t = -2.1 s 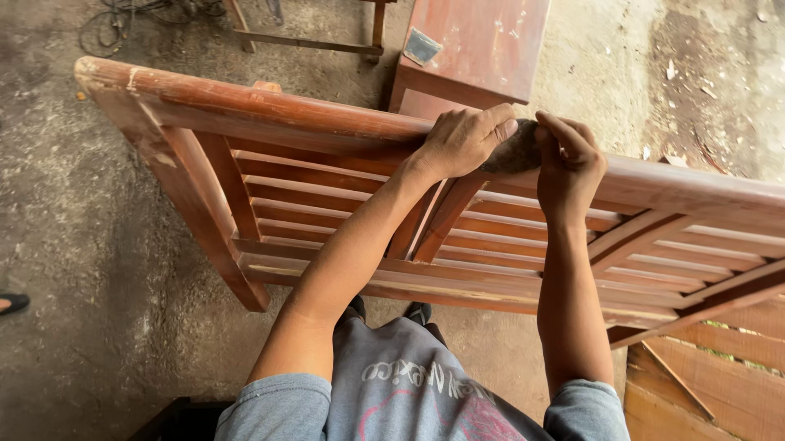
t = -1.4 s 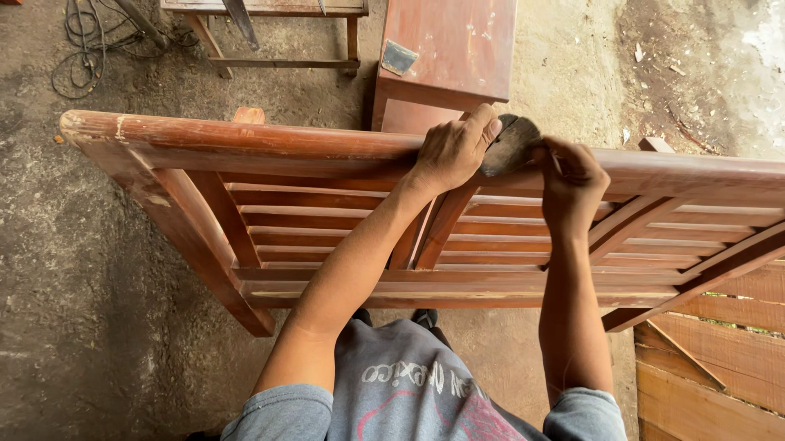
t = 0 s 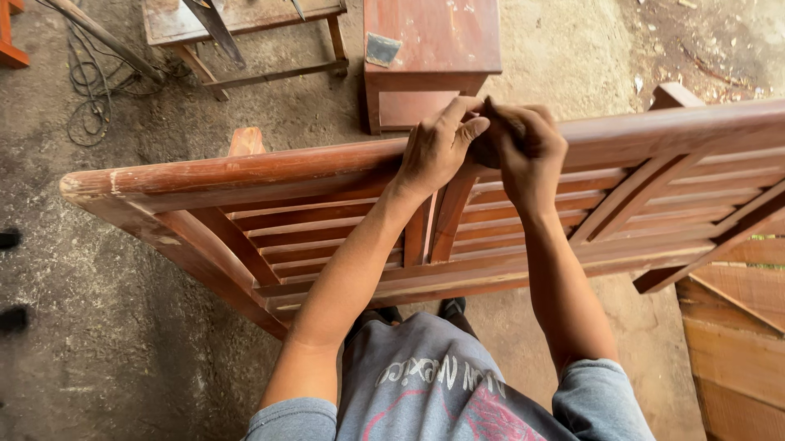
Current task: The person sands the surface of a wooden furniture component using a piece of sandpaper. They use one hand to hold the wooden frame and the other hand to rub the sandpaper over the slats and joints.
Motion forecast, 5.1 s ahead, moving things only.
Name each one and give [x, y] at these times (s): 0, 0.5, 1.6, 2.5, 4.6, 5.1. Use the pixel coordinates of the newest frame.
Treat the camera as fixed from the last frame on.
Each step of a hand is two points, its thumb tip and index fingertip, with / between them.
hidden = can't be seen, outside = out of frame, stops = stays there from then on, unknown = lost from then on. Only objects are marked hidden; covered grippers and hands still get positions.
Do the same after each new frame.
folded piece of sandpaper: [485, 137] [512, 130] [509, 198] [514, 189] [510, 181] [518, 194]
left hand: [483, 124]/[476, 110] [504, 118]/[499, 122] [523, 115]/[508, 126] [531, 121]/[493, 147] [545, 115]/[493, 141] [538, 107]/[493, 138]
right hand: [494, 122]/[496, 105] [504, 125]/[522, 110] [501, 185]/[504, 187] [506, 175]/[509, 180] [494, 189]/[504, 177] [520, 203]/[529, 186]

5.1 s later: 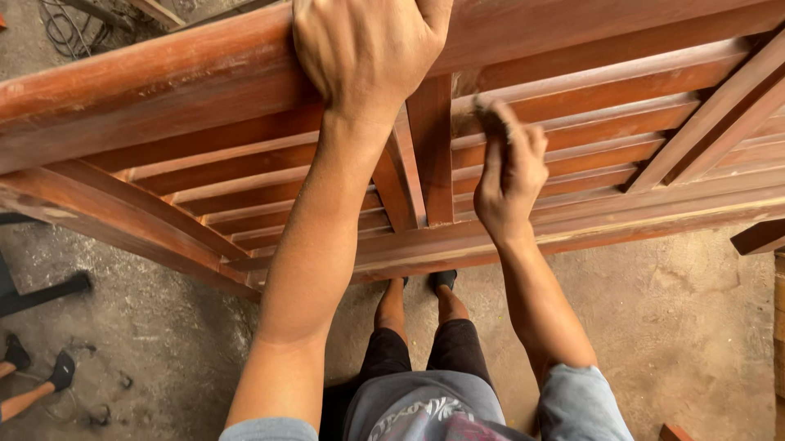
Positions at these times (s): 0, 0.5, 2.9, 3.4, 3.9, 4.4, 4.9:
folded piece of sandpaper: [481, 115] [432, 148] [482, 175] [472, 200] [501, 207] [532, 214] [549, 233]
right hand: [488, 128]/[492, 98] [435, 166]/[425, 141] [481, 177]/[495, 160] [461, 193]/[468, 179] [525, 254]/[539, 236] [525, 210]/[547, 194] [532, 237]/[557, 225]

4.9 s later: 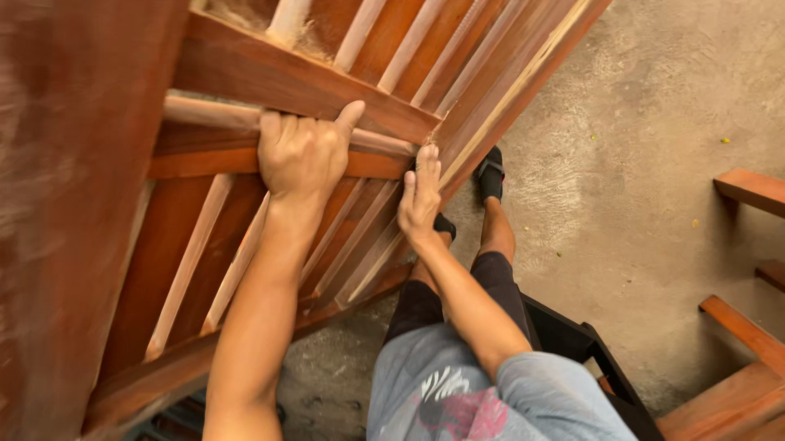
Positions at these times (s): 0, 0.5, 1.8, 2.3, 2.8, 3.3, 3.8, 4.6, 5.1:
folded piece of sandpaper: [428, 147] hidden [424, 142] [429, 129] [433, 116] [432, 106] [413, 147] [408, 159] [426, 149]
left hand: [358, 108]/[311, 132] [360, 81]/[314, 111] [361, 77]/[316, 99] [363, 92]/[318, 101] [360, 97]/[317, 103] [360, 94]/[316, 106] [355, 93]/[314, 97] [353, 97]/[312, 101] [354, 101]/[305, 124]
right hand: [418, 162]/[427, 134] [427, 141]/[442, 114] [432, 144]/[431, 123] [443, 145]/[437, 124] [425, 131]/[440, 106] [426, 119]/[443, 93] [412, 153]/[420, 129] [402, 169]/[415, 142] [421, 148]/[438, 121]

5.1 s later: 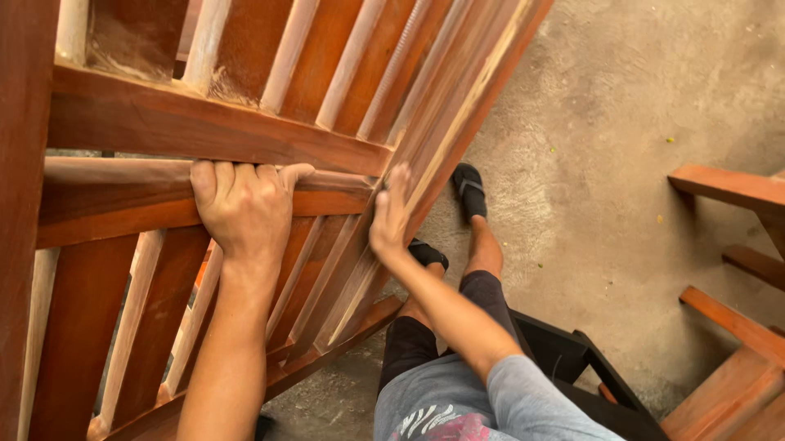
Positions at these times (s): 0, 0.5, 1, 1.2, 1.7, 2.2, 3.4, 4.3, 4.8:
folded piece of sandpaper: [389, 193] [409, 186] [436, 176] [280, 153] outside outside outside outside outside
left hand: [309, 159]/[259, 187] [292, 181]/[249, 196] [312, 191]/[288, 201] [307, 191]/[288, 198] [301, 189]/[299, 201] outside outside outside outside
right hand: [386, 188]/[401, 159] [430, 124]/[445, 94] [441, 183]/[444, 156] [286, 163]/[287, 131] outside outside outside outside outside

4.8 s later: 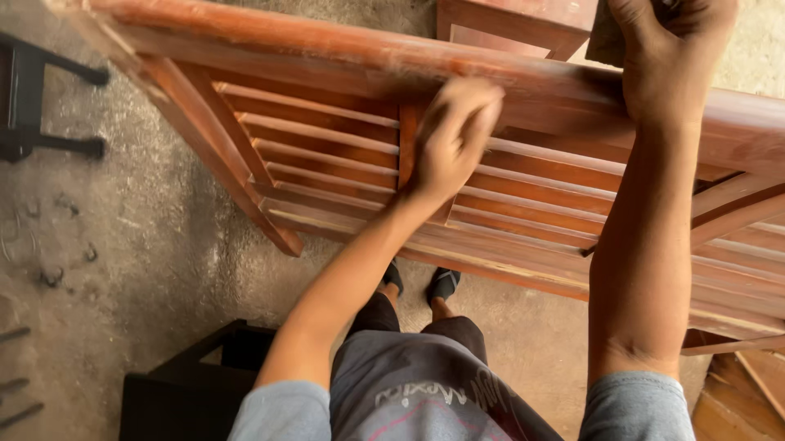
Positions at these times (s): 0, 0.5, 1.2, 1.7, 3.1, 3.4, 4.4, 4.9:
folded piece of sandpaper: [613, 34] [575, 113] [538, 186] [535, 184] [569, 171] [579, 164] [589, 175] [586, 184]
left hand: [490, 105]/[492, 89] [511, 134]/[506, 113] [548, 133]/[536, 115] [545, 130]/[533, 113] [557, 123]/[544, 98] [557, 122]/[546, 100] [546, 122]/[535, 86] [545, 120]/[525, 75]

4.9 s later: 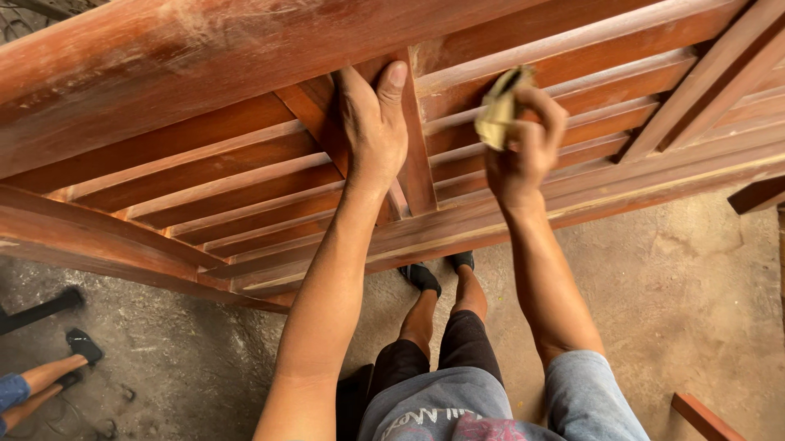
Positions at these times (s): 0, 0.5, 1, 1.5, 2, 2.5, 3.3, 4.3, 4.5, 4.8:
folded piece of sandpaper: [502, 108] [568, 95] [560, 75] [569, 64] [712, 44] [687, 45] [648, 47] [480, 134] [456, 147] [428, 121]
left hand: [399, 69]/[356, 30] [397, 65]/[345, 24] [389, 60]/[330, 25] [401, 60]/[336, 23] [395, 59]/[331, 26] [392, 56]/[332, 26] [389, 54]/[336, 12] [373, 49]/[326, 14] [370, 52]/[330, 19] [374, 54]/[341, 29]
right hand: [496, 110]/[510, 120] [527, 88]/[542, 60] [477, 122]/[475, 84] [599, 61]/[631, 24] [711, 69]/[754, 29] unknown

